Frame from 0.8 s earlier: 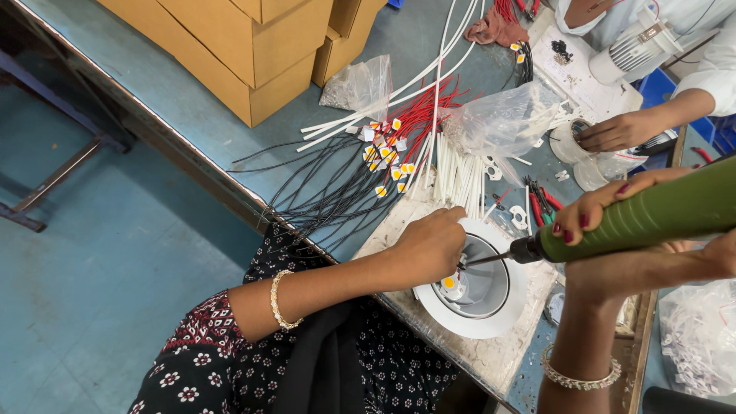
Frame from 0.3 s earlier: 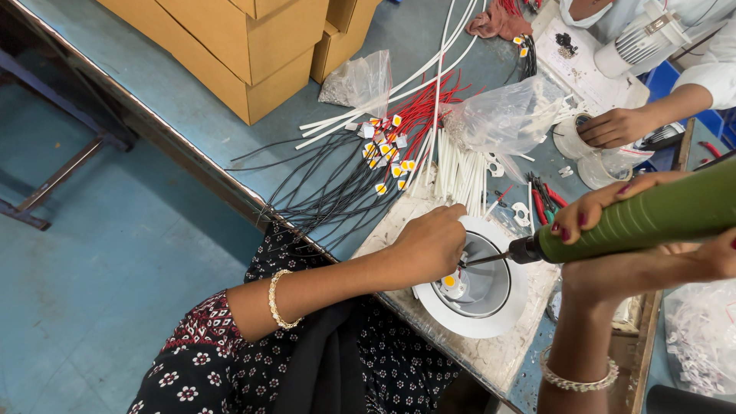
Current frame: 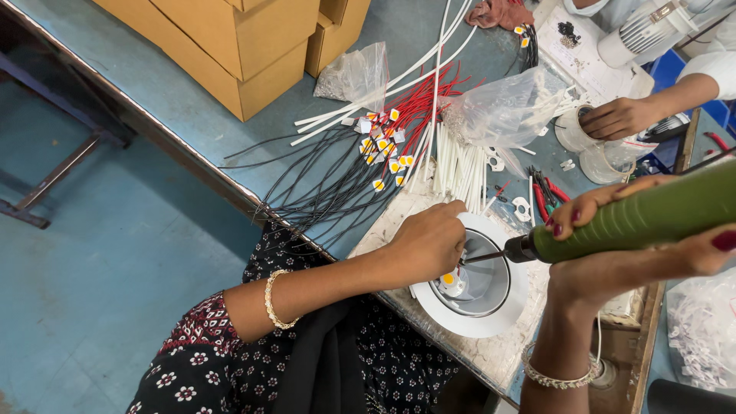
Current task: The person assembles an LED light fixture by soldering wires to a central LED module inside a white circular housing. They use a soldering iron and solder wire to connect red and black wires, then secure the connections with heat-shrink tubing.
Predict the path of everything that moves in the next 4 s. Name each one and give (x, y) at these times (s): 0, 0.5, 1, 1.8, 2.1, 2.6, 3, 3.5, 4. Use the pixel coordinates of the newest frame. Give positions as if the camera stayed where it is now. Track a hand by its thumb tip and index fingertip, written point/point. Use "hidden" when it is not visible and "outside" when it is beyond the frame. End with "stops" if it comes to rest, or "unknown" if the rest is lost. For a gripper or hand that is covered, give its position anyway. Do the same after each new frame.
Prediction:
green electric screwdriver: (630, 219) (626, 213) (626, 210) (628, 212) (625, 212) (620, 209) (632, 198) (665, 228) (658, 229)
right hand: (719, 276)/(620, 215) (707, 267)/(606, 201) (709, 271)/(605, 202) (708, 277)/(605, 201) (710, 275)/(608, 201) (687, 261)/(598, 199) (716, 257)/(603, 197) outside/(638, 213) outside/(628, 211)

